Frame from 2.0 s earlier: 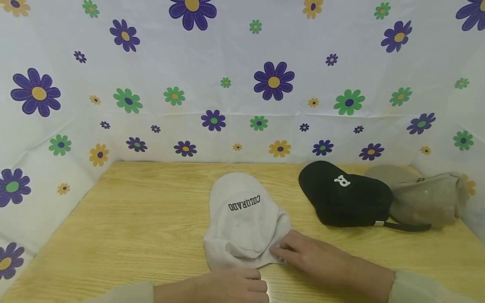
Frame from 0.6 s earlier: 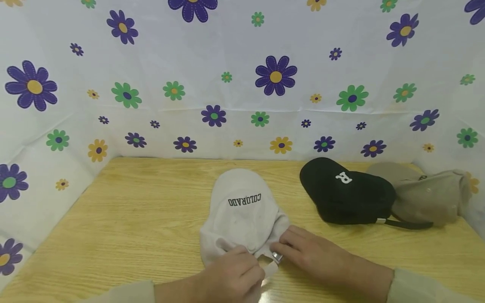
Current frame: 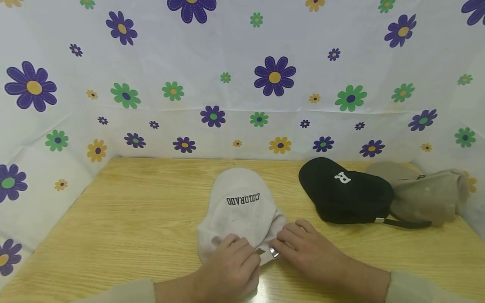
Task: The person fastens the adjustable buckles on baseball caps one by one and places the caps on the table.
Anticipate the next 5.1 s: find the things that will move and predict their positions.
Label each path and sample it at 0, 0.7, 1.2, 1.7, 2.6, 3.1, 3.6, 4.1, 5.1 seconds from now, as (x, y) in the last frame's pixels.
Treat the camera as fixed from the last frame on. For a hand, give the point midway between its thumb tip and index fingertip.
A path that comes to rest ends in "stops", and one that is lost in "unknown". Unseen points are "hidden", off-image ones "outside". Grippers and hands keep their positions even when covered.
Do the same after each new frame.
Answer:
left hand: (246, 258) (251, 257) (251, 258) (252, 248) (252, 249) (256, 249) (254, 247) (250, 252) (255, 248)

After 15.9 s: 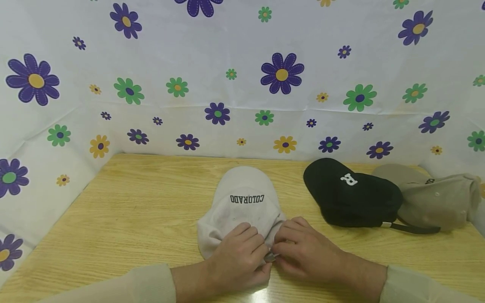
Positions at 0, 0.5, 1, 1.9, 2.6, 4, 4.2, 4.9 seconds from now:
right hand: (265, 250) (266, 249) (268, 248) (265, 242) (263, 248) (267, 246) (270, 245) (276, 245)

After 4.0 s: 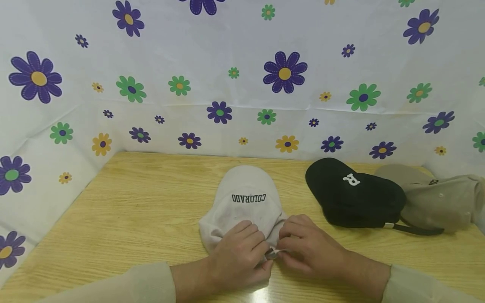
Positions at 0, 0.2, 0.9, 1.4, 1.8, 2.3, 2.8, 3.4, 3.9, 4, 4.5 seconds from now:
right hand: (269, 246) (272, 245) (278, 245) (278, 243) (269, 243) (266, 248) (266, 249) (268, 248) (271, 247) (272, 247) (275, 247)

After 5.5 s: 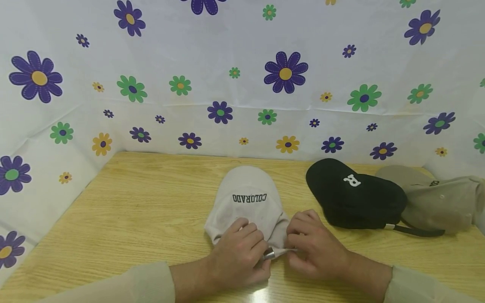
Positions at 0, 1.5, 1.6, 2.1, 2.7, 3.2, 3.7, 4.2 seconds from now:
light gray COLORADO baseball cap: (248, 212) (248, 211) (249, 211) (250, 211) (252, 210) (254, 211) (258, 213) hidden
right hand: (280, 245) (270, 247) (270, 247) (275, 246) (279, 244) (265, 245) (264, 250) unknown

